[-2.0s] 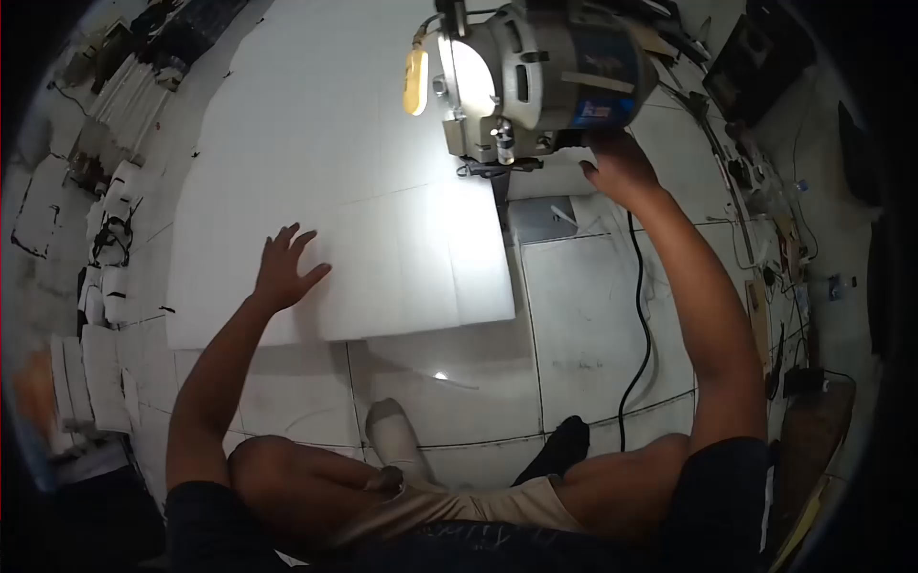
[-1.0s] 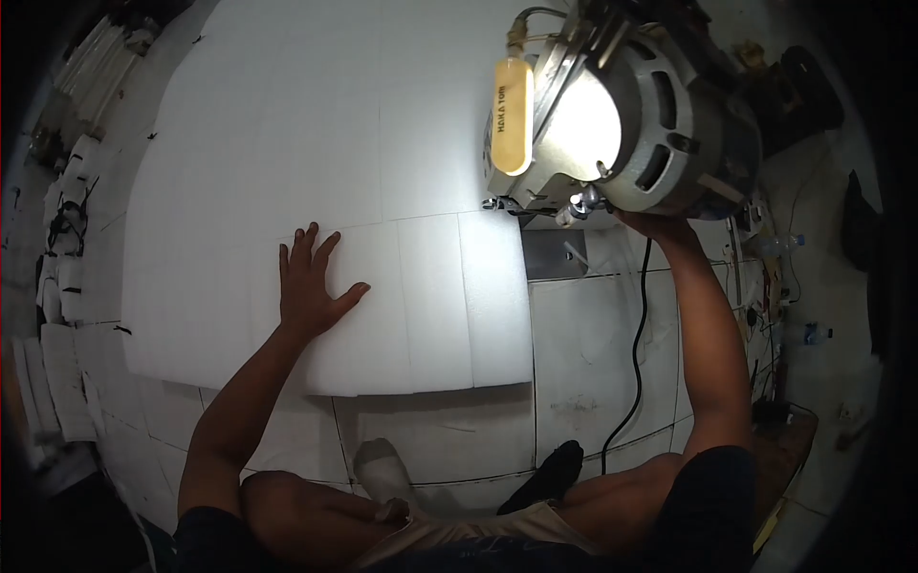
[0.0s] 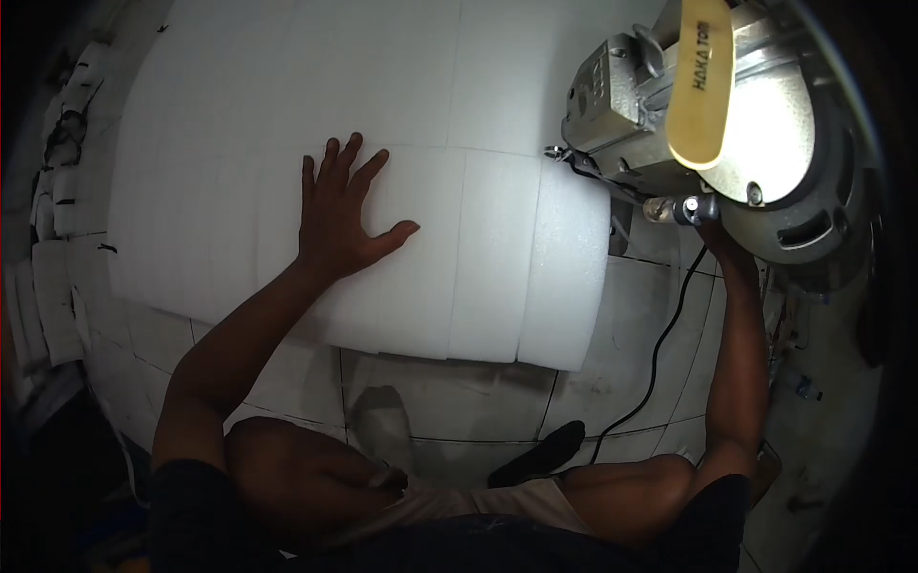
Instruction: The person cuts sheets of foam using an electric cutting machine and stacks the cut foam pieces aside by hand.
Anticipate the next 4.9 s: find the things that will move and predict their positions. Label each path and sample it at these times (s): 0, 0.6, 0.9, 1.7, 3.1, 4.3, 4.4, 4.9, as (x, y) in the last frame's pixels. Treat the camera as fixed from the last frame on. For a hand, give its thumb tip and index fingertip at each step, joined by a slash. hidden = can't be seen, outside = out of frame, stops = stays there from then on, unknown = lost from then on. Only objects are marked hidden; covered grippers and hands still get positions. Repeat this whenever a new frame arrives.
electric foam cutting machine: (724, 143) (706, 133) (700, 125) (678, 109) (734, 126) (677, 87) (667, 80) (626, 89)
left hand: (406, 225)/(382, 153) (414, 227)/(387, 158) (419, 228)/(391, 159) (426, 229)/(397, 160) (418, 259)/(392, 191) (432, 261)/(403, 195) stops
right hand: (691, 196)/(695, 167) (669, 197)/(677, 157) (665, 195)/(670, 157) (653, 176)/(665, 169) (687, 195)/(697, 157) (649, 170)/(661, 132) (639, 167)/(649, 126) (606, 160)/(620, 111)

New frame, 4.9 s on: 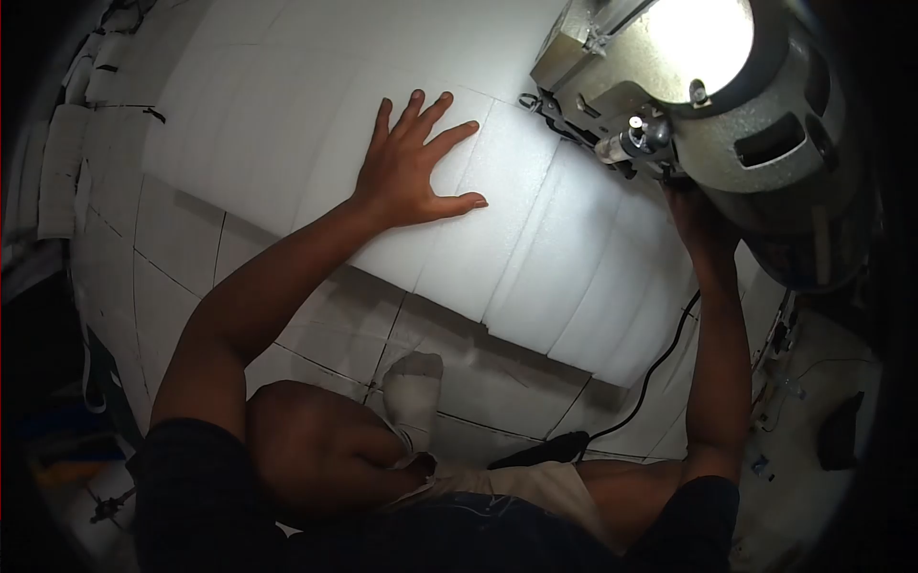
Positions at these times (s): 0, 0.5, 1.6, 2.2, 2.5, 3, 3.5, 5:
electric foam cutting machine: (710, 107) (708, 99) (659, 63) (660, 77) (659, 70) (611, 5) stops
bundle of white foam strips: (643, 298) (643, 298) (643, 298) (643, 298) (643, 298) (643, 298) (608, 320) (609, 548)
right hand: (665, 159)/(690, 126) (698, 163)/(688, 134) (619, 134)/(648, 104) (602, 118)/(643, 85) (611, 121)/(657, 86) (687, 358)/(700, 352) (640, 356)/(614, 324) (591, 567)/(586, 551)

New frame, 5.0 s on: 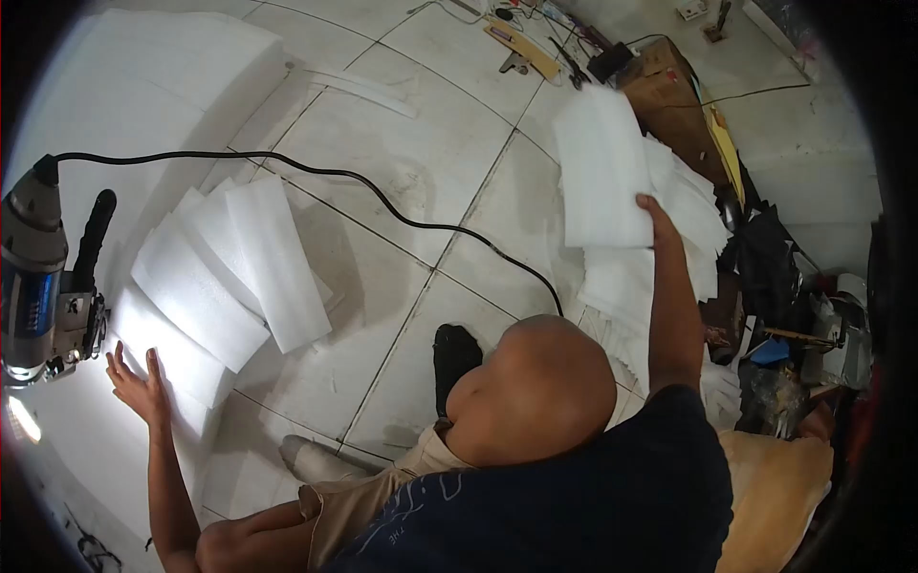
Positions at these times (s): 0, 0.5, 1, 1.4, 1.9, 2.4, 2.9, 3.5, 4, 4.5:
bundle of white foam strips: (602, 169) (570, 205) (554, 206) (554, 206) (554, 206) (554, 206) hidden hidden hidden hidden
thick bundle of white foam strips: (244, 269) (244, 269) (244, 269) (257, 268) (235, 270) (294, 254) (510, 196) (579, 189) stops
thin white foam strip: hidden hidden hidden hidden hidden (334, 313) (334, 313) (334, 313) (334, 313) (312, 326)
left hand: (145, 352)/(116, 344) (146, 353)/(117, 345) (149, 353)/(118, 345) (153, 352)/(119, 345) (150, 352)/(118, 345) (148, 357)/(121, 346) (160, 375)/(138, 362) (202, 361)/(191, 342) (204, 362)/(193, 348) (174, 378)/(161, 369)
right hand: (630, 197)/(613, 196) (609, 215)/(624, 190) (553, 224)/(577, 187) (295, 294)/(301, 241) (238, 276)/(254, 261) (317, 268)/(306, 232) (568, 245)/(543, 222) (674, 205)/(694, 203) (604, 193)/(625, 171) (367, 321)/(347, 282)

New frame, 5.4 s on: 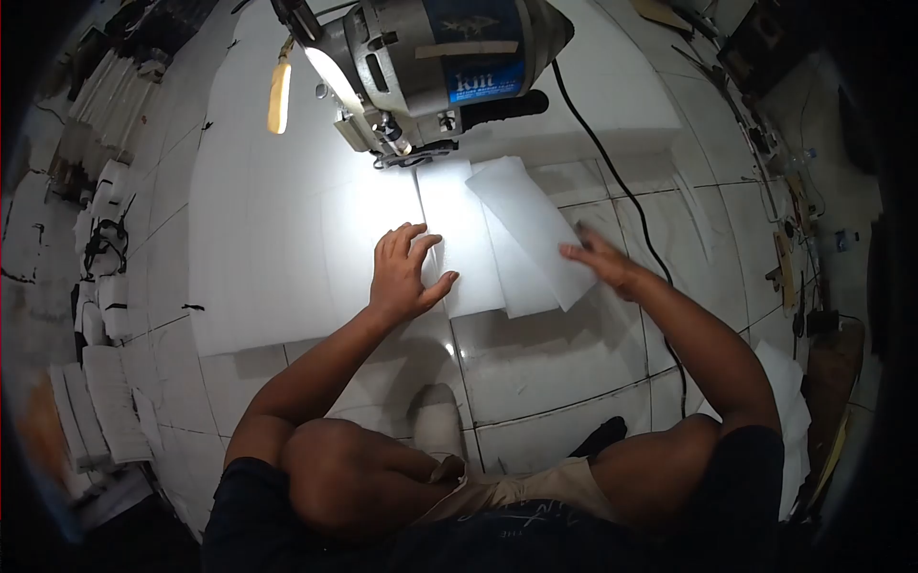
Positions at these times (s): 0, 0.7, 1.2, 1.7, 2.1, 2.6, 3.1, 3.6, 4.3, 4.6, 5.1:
thin white foam strip: (534, 232) (516, 220) (519, 230) (799, 343) hidden hidden hidden hidden hidden hidden hidden
stack of white foam strips: (476, 241) (476, 238) (466, 239) (770, 333) (766, 397) stops
rectangular white foam block: (399, 215) (399, 215) (399, 215) (399, 215) (399, 215) (399, 215) (454, 236) (489, 265) (806, 516) (740, 537) (750, 513)
left hand: (449, 275)/(436, 240) (452, 275)/(440, 240) (447, 273)/(438, 237) (439, 263)/(433, 231) (438, 263)/(432, 231) (446, 271)/(437, 238) (445, 267)/(436, 235) (428, 264)/(417, 232) (410, 249)/(409, 225) (413, 247)/(407, 226) (371, 238)/(364, 220)
right hand: (556, 250)/(577, 222) (523, 239)/(521, 252) (519, 256)/(519, 243) (781, 385)/(770, 369) (799, 454)/(805, 473) (685, 344)/(690, 295) (468, 263)/(479, 236) (523, 299)/(521, 252) (792, 526)/(793, 525) (751, 549)/(728, 548) (778, 522)/(771, 535)

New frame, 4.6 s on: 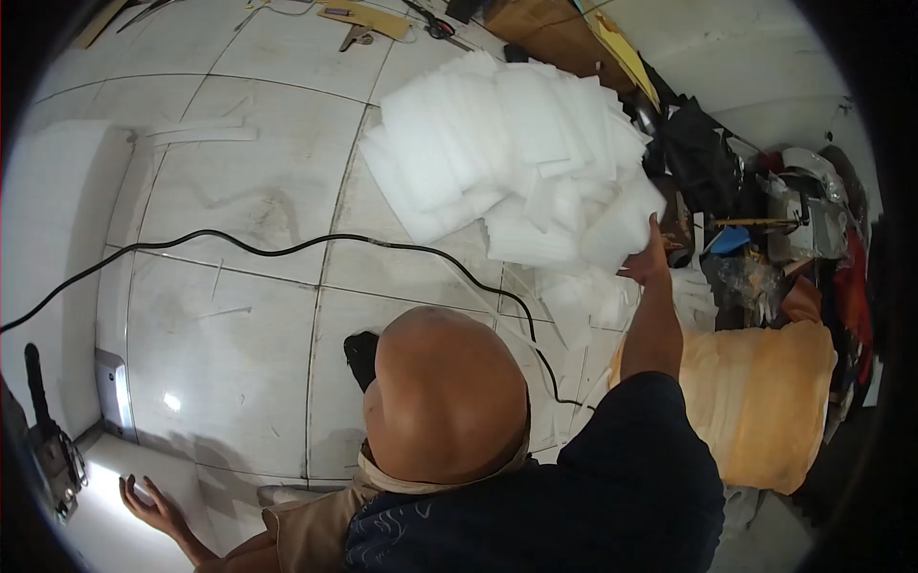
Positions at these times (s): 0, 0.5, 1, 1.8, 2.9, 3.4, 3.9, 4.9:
rectangular white foam block: (624, 222) (602, 196) hidden hidden hidden hidden hidden hidden
left hand: (140, 482)/(126, 477) (135, 510)/(123, 509) outside outside outside stops
right hand: (652, 214)/(628, 229) (645, 170)/(656, 182) (97, 346)/(83, 332) (56, 359)/(58, 348) unknown

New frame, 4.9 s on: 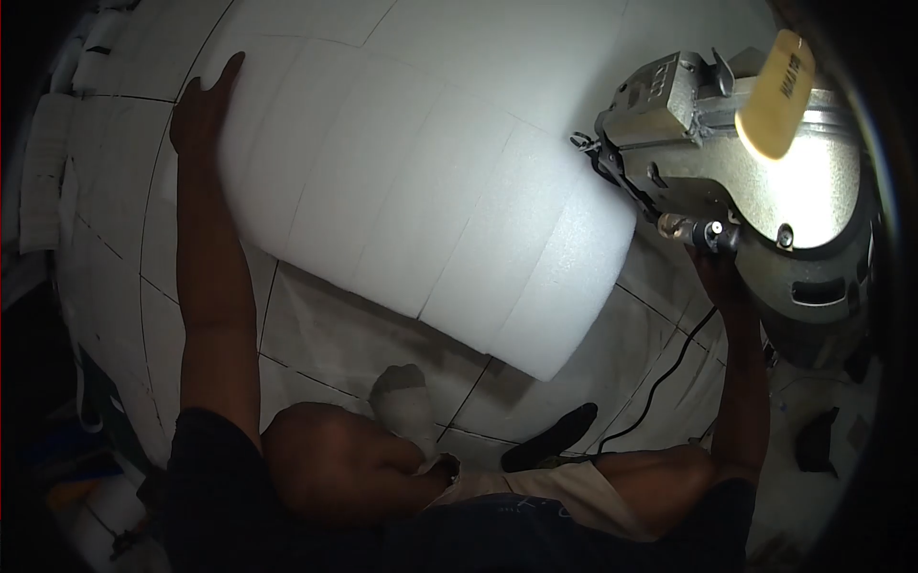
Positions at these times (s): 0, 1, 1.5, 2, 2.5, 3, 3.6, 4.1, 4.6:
electric foam cutting machine: (753, 193) (756, 188) (753, 186) (751, 198) (756, 196) (773, 193) (742, 177) (750, 198) (748, 175)
left hand: (245, 64)/(197, 80) (254, 62)/(199, 81) (263, 58)/(207, 74) (270, 57)/(210, 76) (282, 53)/(215, 75) (292, 52)/(222, 64) (331, 52)/(256, 63) (306, 48)/(246, 68) (314, 51)/(246, 69)
right hand: (701, 240)/(692, 213) (704, 244)/(683, 216) (709, 243)/(680, 216) (710, 241)/(682, 214) (699, 240)/(686, 214) (695, 245)/(691, 217) (688, 242)/(671, 214) (686, 245)/(683, 213) (685, 236)/(687, 201)

